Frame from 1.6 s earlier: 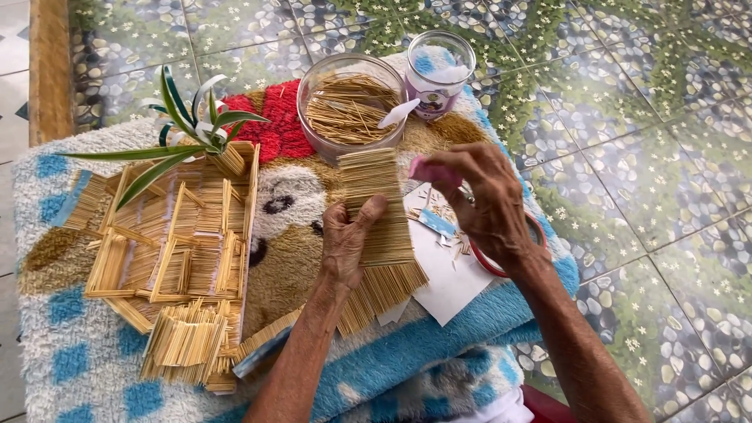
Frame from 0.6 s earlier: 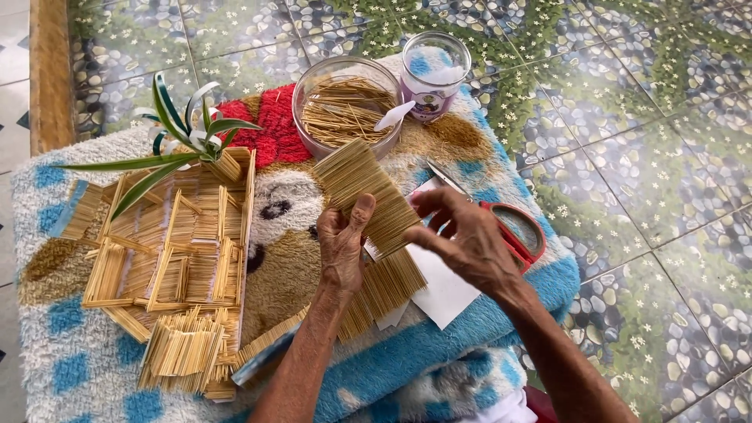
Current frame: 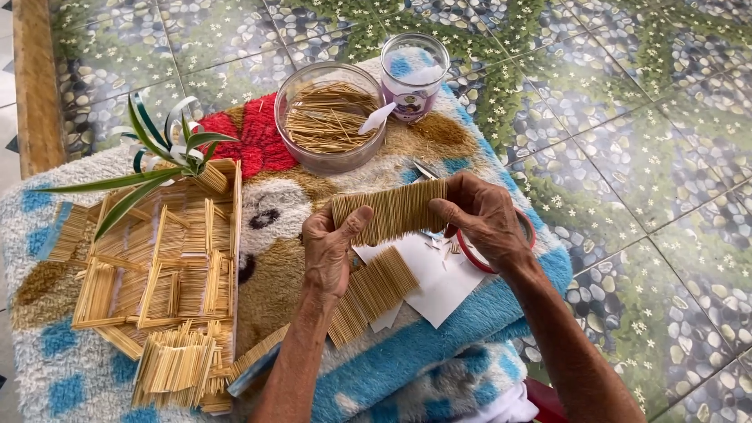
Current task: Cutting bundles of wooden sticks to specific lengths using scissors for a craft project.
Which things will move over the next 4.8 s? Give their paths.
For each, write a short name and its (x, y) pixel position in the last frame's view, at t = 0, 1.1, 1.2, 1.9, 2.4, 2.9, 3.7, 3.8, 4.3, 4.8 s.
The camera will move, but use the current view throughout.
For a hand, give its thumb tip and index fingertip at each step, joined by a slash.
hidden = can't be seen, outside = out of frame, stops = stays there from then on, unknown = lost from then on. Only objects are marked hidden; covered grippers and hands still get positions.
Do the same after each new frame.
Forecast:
long wooden stick panel: (390, 211) (380, 207) (380, 206) (391, 205) (352, 259) (127, 347) (39, 398) (40, 402) outside outside
left hand: (373, 209)/(363, 201) (368, 216)/(362, 209) (364, 214)/(359, 204) (356, 216)/(356, 222) (304, 306)/(313, 291) (93, 410)/(72, 387) outside outside outside outside
right hand: (431, 202)/(434, 199) (413, 201)/(417, 202) (413, 200)/(417, 201) (424, 209)/(428, 197) (395, 265)/(386, 255) (195, 364)/(213, 351) (157, 390)/(168, 353) (173, 381)/(179, 344) outside/(284, 395) outside

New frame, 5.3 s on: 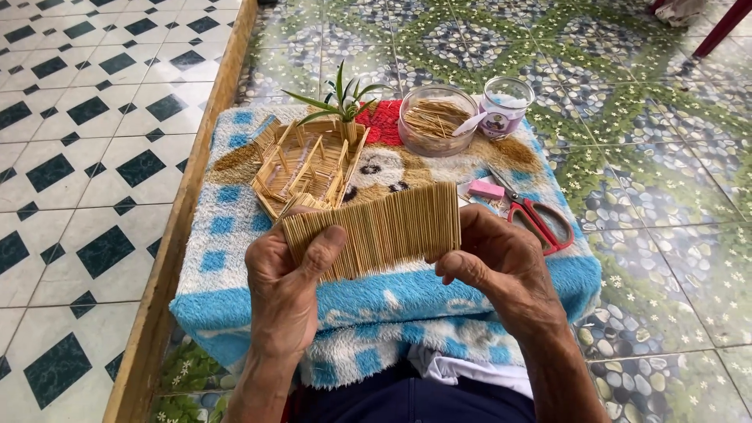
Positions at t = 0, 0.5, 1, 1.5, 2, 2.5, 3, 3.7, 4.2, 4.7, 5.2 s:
long wooden stick panel: (374, 230) (373, 223) (375, 215) (423, 182) (337, 169) (288, 142) (277, 138) stops
left hand: (336, 242)/(333, 244) (340, 230)/(340, 248) (342, 227)/(329, 213) (266, 200)/(291, 189) (155, 139)/(175, 143) (174, 135)/(185, 133) (174, 136)/(185, 135) (177, 136)/(189, 136) stops
right hand: (444, 259)/(438, 241) (416, 275)/(417, 260) (392, 261)/(398, 265) (440, 206)/(441, 212) (363, 165)/(362, 174) (314, 141)/(315, 148) (299, 139)/(303, 146) stops

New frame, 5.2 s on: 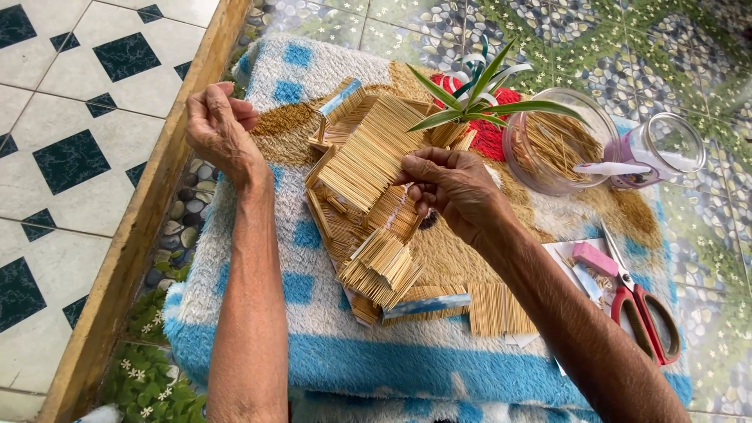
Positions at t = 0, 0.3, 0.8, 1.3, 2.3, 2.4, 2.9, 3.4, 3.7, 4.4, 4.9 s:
left hand: (210, 88)/(229, 90) (213, 84)/(230, 87) (214, 82)/(226, 81) (216, 86)/(230, 87) (220, 88)/(236, 89) (219, 87)/(235, 89) (221, 87)/(237, 88) (221, 88)/(235, 88) (220, 87)/(236, 88) (227, 93)/(243, 95) (221, 99)/(232, 93)
right hand: (405, 160)/(402, 165) (405, 160)/(406, 164) (407, 155)/(407, 164) (405, 164)/(407, 168) (418, 163)/(410, 176) (416, 164)/(408, 177) (414, 164)/(407, 176) (414, 165)/(406, 174) (417, 172)/(406, 174) (508, 228)/(505, 227) (520, 317)/(519, 271)

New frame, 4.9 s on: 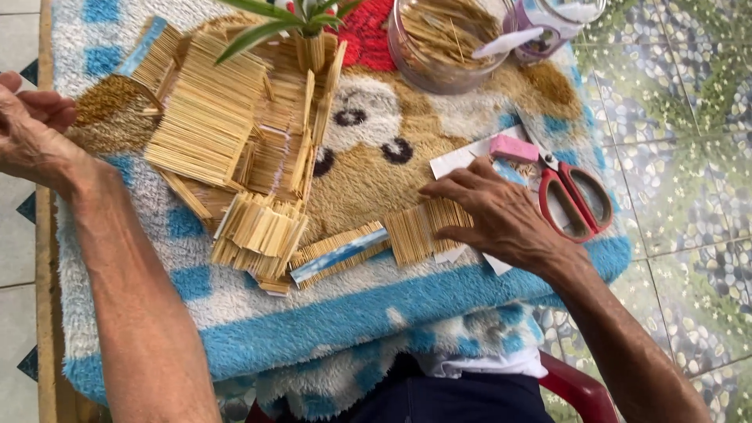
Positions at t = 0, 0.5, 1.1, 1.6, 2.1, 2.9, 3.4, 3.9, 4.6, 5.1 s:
shorter wooden stick panel: (430, 229) (465, 207) (315, 138) (339, 164) (410, 202) (486, 202) (505, 124) (463, 101) (451, 98) (443, 93)
red-handled scissors: (559, 177) (559, 177) (559, 177) (559, 177) (559, 177) (559, 177) (559, 177) (559, 177) (579, 199) (546, 190)
left hand: outside/(15, 85) outside/(8, 82) outside/(3, 83) outside outside (5, 176)/(93, 164) (524, 122)/(503, 99) (480, 89)/(465, 82) (489, 105)/(465, 87) (467, 102)/(447, 97)
right hand: (433, 241)/(422, 193) (469, 192)/(466, 193) (336, 136)/(345, 127) (357, 148)/(357, 149) (422, 185)/(412, 187) (532, 192)/(530, 187) (560, 118)/(557, 104) (584, 210)/(596, 185) (562, 231)/(571, 211) (529, 227)/(547, 187)

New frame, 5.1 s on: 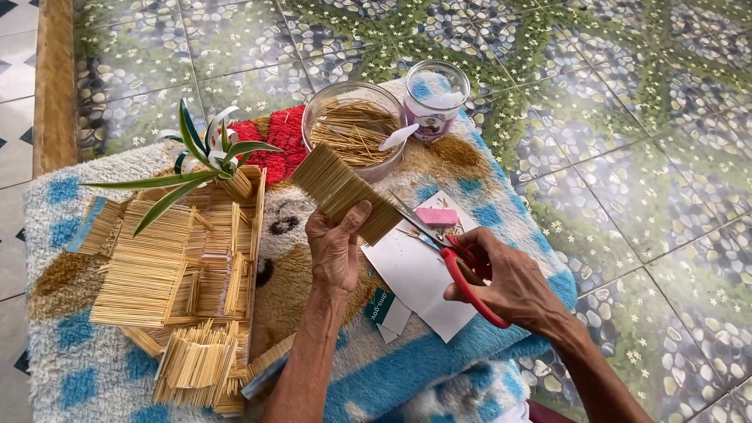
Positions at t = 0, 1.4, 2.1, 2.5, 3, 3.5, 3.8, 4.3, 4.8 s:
shorter wooden stick panel: (347, 194) (356, 207) (362, 205) stops
red-handled scissors: (451, 258) (456, 253) (453, 247) (449, 250) (452, 251) (442, 244) (442, 244) (439, 239) (436, 243)
left hand: (361, 202)/(347, 199) (396, 224)/(398, 213) (398, 220)/(402, 216) (396, 220)/(400, 220) (398, 221)/(402, 215) (387, 208)/(374, 198) (385, 211)/(371, 198) (375, 201)/(370, 200) (376, 202)/(373, 197)
right hand: (443, 297)/(459, 251) (459, 273)/(468, 244) (455, 270)/(463, 238) (452, 272)/(460, 245) (455, 272)/(463, 246) (445, 265)/(455, 239) (444, 266)/(453, 242) (438, 263)/(448, 235) (436, 266)/(446, 241)

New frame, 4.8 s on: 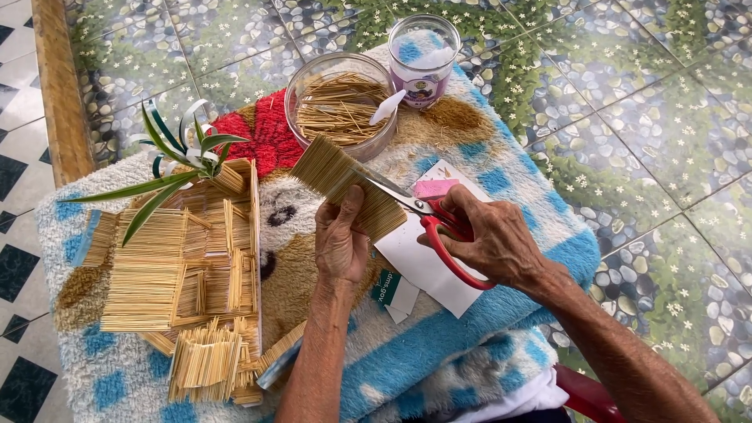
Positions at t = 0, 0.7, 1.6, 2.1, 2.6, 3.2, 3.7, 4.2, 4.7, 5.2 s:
shorter wooden stick panel: (348, 188) (347, 197) (355, 200) (358, 199) (370, 204) (374, 221) (369, 226) (366, 224) (355, 223) (352, 226)
red-handled scissors: (432, 217) (428, 215) (427, 210) (425, 211) (423, 205) (429, 212) (427, 210) (413, 212) (413, 218) (408, 218)
left hand: (357, 183)/(356, 178) (360, 180)/(357, 180) (350, 180)/(357, 180) (352, 181)/(361, 178) (380, 193)/(389, 195) (354, 179)/(347, 166) (349, 178)/(347, 187) (344, 177)/(342, 188) (337, 182)/(334, 186) (330, 178)/(331, 186)
right hand: (429, 242)/(438, 215) (424, 240)/(431, 208) (423, 237)/(431, 207) (421, 232)/(430, 206) (420, 223)/(429, 199) (428, 238)/(433, 212) (427, 243)/(431, 212) (414, 244)/(420, 216) (413, 248)/(414, 225) (410, 247)/(407, 227)

